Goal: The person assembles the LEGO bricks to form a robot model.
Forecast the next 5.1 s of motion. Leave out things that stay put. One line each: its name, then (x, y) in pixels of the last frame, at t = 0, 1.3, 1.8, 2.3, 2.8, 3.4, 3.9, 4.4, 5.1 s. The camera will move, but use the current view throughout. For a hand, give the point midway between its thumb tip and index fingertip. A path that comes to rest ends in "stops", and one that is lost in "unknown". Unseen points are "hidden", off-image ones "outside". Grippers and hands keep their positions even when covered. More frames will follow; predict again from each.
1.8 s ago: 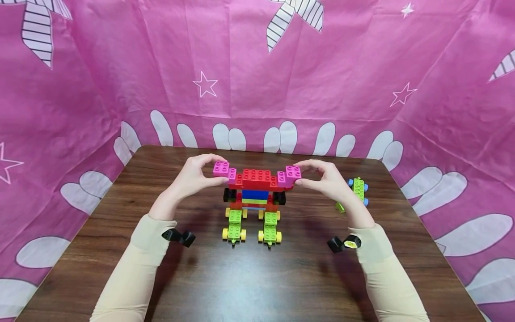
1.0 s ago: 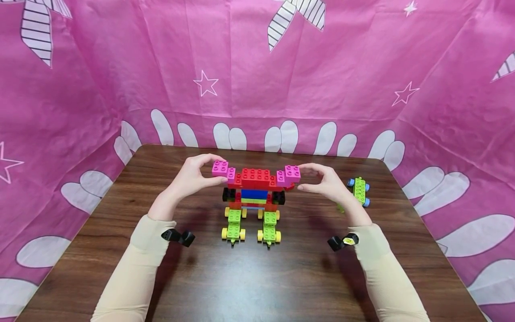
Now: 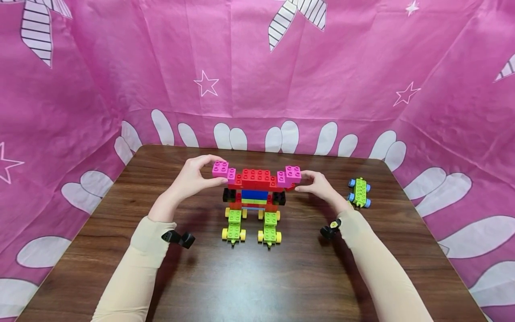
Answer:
small red square brick: (291, 188) (292, 188) (292, 188) (293, 187) (301, 182) (307, 162) (298, 148) (273, 152) (257, 166)
left hand: (230, 172) (230, 173) (230, 173) (230, 172) (230, 173) (231, 171) (241, 162) (254, 155) (259, 165)
right hand: (301, 182) (296, 186) (296, 186) (298, 186) (306, 182) (312, 162) (304, 147) (277, 153) (261, 167)

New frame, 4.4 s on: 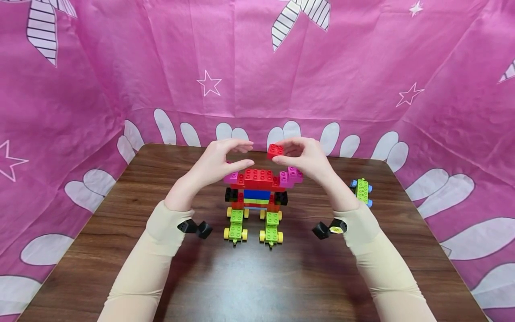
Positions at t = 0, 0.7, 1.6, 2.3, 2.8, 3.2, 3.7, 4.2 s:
small red square brick: (276, 152) (261, 166) (260, 169) stops
left hand: (257, 155) (262, 165) (262, 171) stops
right hand: (279, 153) (264, 167) (265, 171) stops

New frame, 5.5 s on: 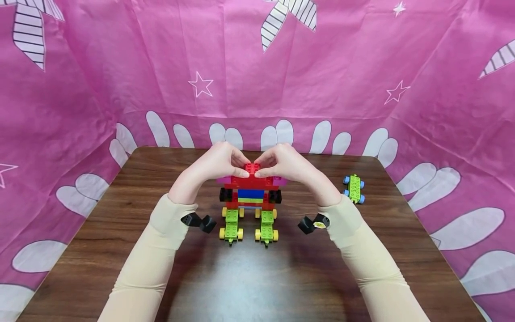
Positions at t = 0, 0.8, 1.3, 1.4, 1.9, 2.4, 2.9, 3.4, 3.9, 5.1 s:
small lime green square brick: hidden (340, 203) (340, 203) (340, 203) (340, 203) (340, 204) (341, 204) (338, 204) (338, 204) (312, 162)
right hand: (259, 171) (291, 150) (328, 164) (333, 169) (345, 186) (348, 199) (347, 202) (342, 202) (343, 203) (318, 161)

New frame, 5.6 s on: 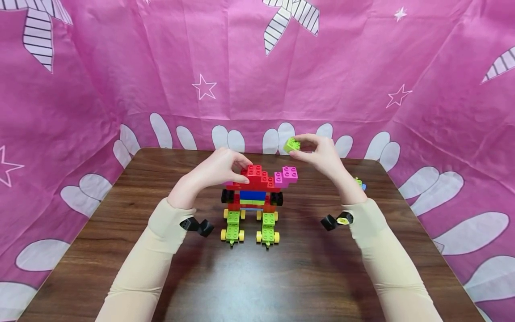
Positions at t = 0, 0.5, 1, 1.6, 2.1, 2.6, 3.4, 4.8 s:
small lime green square brick: (292, 146) (266, 153) (257, 160) (255, 165) stops
left hand: (255, 175) (257, 163) (258, 161) (258, 164) stops
right hand: (296, 146) (270, 153) (259, 162) (258, 165) (261, 165) stops

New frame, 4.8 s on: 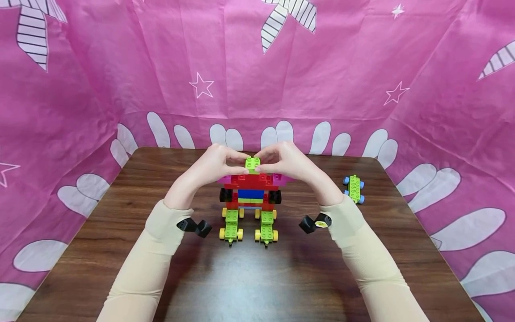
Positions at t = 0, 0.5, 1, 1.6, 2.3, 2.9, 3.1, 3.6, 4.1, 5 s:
right hand: (259, 166) (273, 156) (320, 147) (349, 171) (363, 183) (362, 187) (362, 188) (361, 188) (361, 188) (357, 190)

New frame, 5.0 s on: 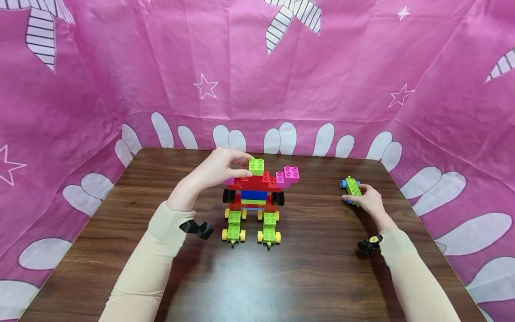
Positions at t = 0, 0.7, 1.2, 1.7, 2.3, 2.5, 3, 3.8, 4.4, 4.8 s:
green car base with blue wheels: (354, 191) (353, 189) (351, 185) (339, 167) (306, 140) (292, 139) (268, 148) (261, 158) stops
left hand: (257, 168) (257, 168) (257, 168) (256, 162) (257, 138) (258, 133) (257, 134) (256, 148) (254, 151) (254, 152)
right hand: (360, 192) (359, 192) (357, 187) (345, 168) (311, 142) (298, 139) (273, 149) (266, 158) stops

